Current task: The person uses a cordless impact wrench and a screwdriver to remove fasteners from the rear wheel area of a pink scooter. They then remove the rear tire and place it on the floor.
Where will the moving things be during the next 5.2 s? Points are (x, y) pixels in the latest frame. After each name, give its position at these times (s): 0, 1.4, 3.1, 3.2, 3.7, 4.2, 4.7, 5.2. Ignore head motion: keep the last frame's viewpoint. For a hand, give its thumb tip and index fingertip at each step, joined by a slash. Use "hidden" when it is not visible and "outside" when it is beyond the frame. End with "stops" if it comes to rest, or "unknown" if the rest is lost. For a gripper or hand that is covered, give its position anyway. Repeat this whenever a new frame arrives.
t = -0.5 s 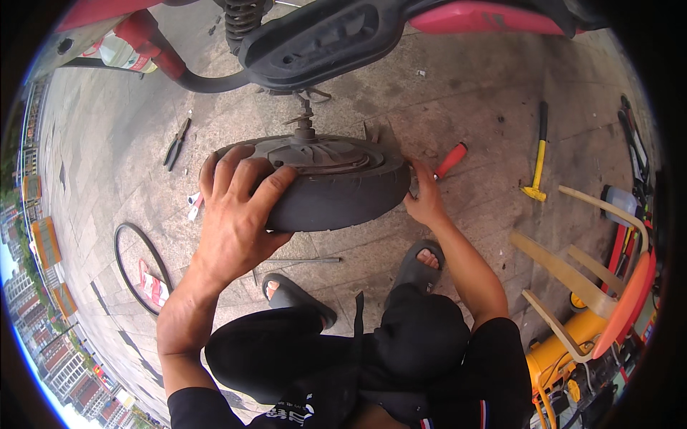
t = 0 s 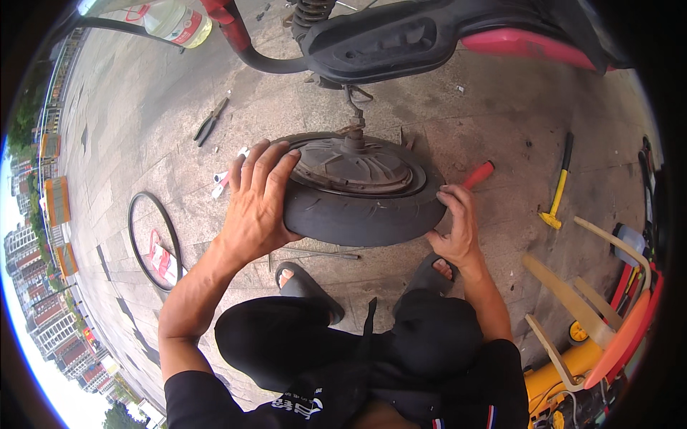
black scooter tire with hub motor: (356, 191) (391, 139) stops
left hand: (305, 227)/(303, 153) (458, 239)/(436, 146) unknown
right hand: (428, 225)/(440, 192) (488, 274)/(479, 264) unknown

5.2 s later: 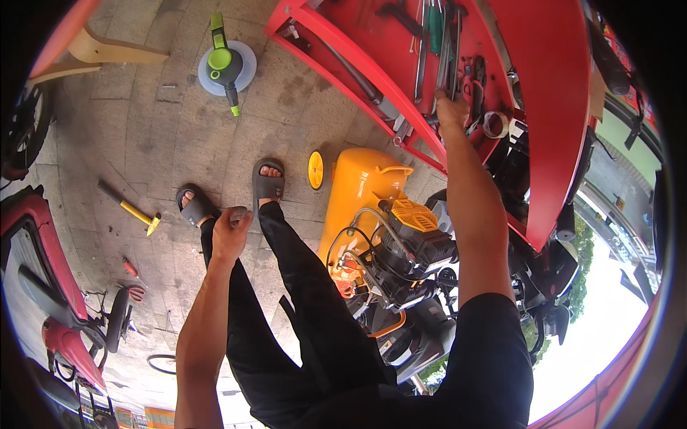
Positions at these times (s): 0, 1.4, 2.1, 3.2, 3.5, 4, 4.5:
flat steel tire lever: hidden (286, 173) (159, 251) (169, 306) (161, 331) (174, 390) (164, 394)
flat steel tire lever: (449, 59) (377, 92) (163, 261) (174, 314) (166, 338) (178, 394) (169, 399)
left hand: (249, 214)/(247, 212) (298, 163)/(318, 161) (165, 238)/(167, 248) (173, 295)/(177, 301) (161, 325)/(166, 329) (176, 384)/(182, 391) (177, 393)/(176, 396)
right hand: (438, 87)/(446, 92) (395, 155)/(397, 146) (539, 245)/(554, 221) (566, 62)/(559, 46) (583, 102)/(581, 86) (591, 154)/(591, 144) (555, 189)/(555, 183)

